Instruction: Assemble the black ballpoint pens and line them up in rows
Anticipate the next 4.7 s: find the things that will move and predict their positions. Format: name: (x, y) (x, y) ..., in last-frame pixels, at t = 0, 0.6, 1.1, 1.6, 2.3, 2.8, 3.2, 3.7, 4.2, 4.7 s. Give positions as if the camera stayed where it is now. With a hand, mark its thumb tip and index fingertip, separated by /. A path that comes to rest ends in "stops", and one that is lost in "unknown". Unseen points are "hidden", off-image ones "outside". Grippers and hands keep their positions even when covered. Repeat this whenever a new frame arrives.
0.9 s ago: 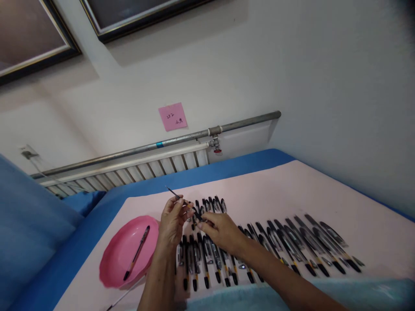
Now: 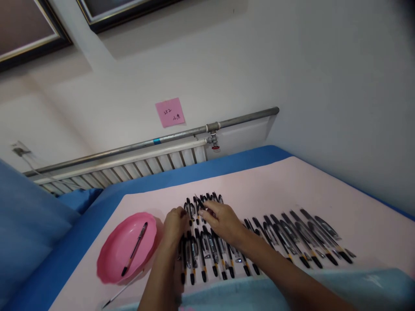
black ballpoint pen with clear barrel: (209, 211) (208, 214) (205, 217) (203, 217) (204, 214) (204, 213) (203, 213) (203, 212) (193, 207) (193, 209)
left hand: (187, 216)/(188, 215) (185, 207)/(184, 207) (187, 207)/(186, 203) (188, 206)/(190, 204) (193, 205)/(193, 205) (191, 201)/(195, 202) (192, 202)/(194, 206) (191, 201)/(193, 204) (174, 201)/(174, 203) (175, 201)/(175, 203)

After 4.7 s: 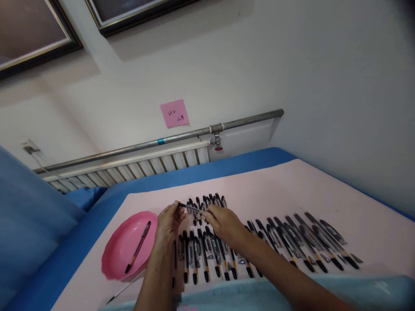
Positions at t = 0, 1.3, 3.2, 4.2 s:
black ballpoint pen with clear barrel: (196, 209) (207, 203) hidden (133, 245)
clear pen cap with black clip: hidden (183, 202) hidden (144, 227)
left hand: (178, 201)/(178, 203) (187, 204)/(187, 199) unknown
right hand: (204, 214)/(207, 218) (212, 209)/(208, 211) (202, 217)/(200, 213) (210, 209)/(208, 210)

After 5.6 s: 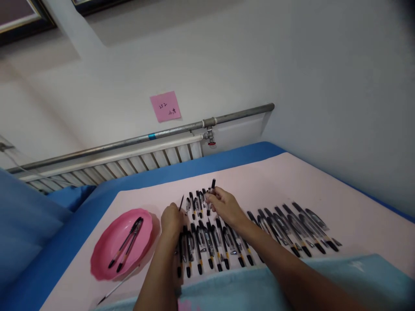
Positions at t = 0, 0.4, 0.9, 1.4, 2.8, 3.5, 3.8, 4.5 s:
black ballpoint pen with clear barrel: (211, 194) (199, 214) (200, 213) (200, 214) (206, 201) (205, 203) (205, 205) (203, 207)
thin black ink refill: (181, 206) (175, 194) (176, 194) (175, 191) (197, 190) hidden hidden hidden
left hand: (180, 211)/(180, 208) (178, 196)/(178, 193) (179, 194)/(178, 192) (180, 193)/(178, 192) (182, 197)/(182, 194) (186, 209)/(188, 211) (181, 211)/(184, 211) (182, 203)/(183, 202)
right hand: (208, 194)/(208, 199) (197, 218)/(197, 221) (198, 216)/(201, 221) (199, 216)/(202, 220) (202, 206)/(206, 212) (202, 206)/(207, 212) (201, 207)/(208, 213) (201, 210)/(206, 216)

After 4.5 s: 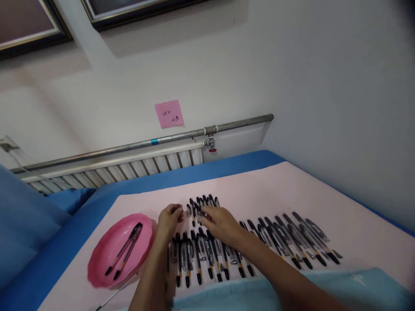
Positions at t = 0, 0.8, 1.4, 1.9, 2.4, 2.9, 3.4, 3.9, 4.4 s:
black ballpoint pen with clear barrel: (204, 213) (201, 218) (197, 213) (197, 214) (196, 213) (194, 212) (195, 210) (194, 209) (201, 208)
left hand: (183, 209)/(183, 208) (189, 203)/(188, 202) (189, 202)/(191, 200) (190, 200)/(191, 200) (186, 200)/(184, 198) (176, 198)/(173, 198) (176, 199)/(174, 199) (177, 199)/(176, 199) (183, 202)/(186, 200)
right hand: (202, 217)/(206, 223) (200, 221)/(202, 225) (197, 218)/(202, 228) (197, 219)/(202, 228) (196, 219)/(196, 216) (199, 216)/(199, 215) (199, 214)/(199, 214) (201, 212)/(201, 218) (204, 210)/(204, 215)

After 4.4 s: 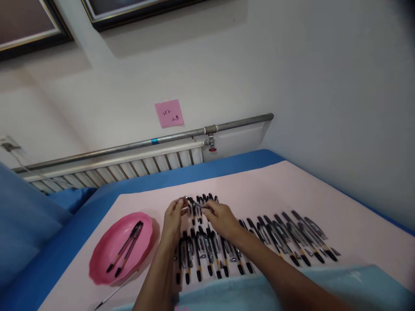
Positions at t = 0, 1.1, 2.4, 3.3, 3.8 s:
black ballpoint pen with clear barrel: (200, 206) (197, 210) hidden (130, 249) (130, 249)
black ballpoint pen with clear barrel: hidden (193, 207) (193, 207) (214, 194) (217, 194)
left hand: (183, 200)/(185, 199) (172, 200)/(172, 198) unknown
right hand: (204, 208)/(204, 214) (200, 213)/(200, 218) (204, 208)/(201, 209) (208, 201)/(206, 205) (212, 198)/(213, 202)

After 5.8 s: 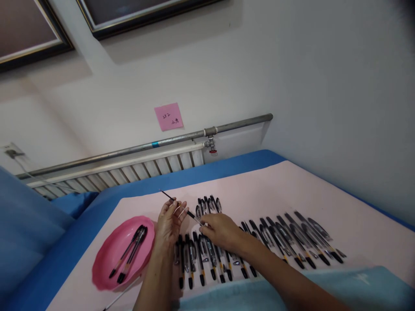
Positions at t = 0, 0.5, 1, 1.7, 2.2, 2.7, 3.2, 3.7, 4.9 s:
black ballpoint pen with clear barrel: (198, 221) (198, 221) (198, 218) (199, 217) (199, 217) (207, 204) (210, 205) (210, 206) (207, 213)
thin black ink refill: (174, 200) (174, 201) (175, 197) (176, 197) (179, 198) (195, 185) (198, 189) (198, 189) hidden
left hand: (177, 201)/(174, 199) (178, 201)/(174, 200) (183, 202)/(181, 200) (184, 201)/(181, 202) (187, 203)/(186, 204) (193, 212)/(195, 208) (194, 218)/(197, 218) (198, 221)/(200, 220) (186, 206)/(187, 203)
right hand: (203, 227)/(205, 231) (203, 225)/(204, 227) (202, 223)/(203, 228) (203, 222)/(206, 228) (202, 223)/(205, 229) (207, 209)/(206, 213) (207, 209)/(208, 214) (207, 209)/(208, 214) (209, 217)/(206, 216)

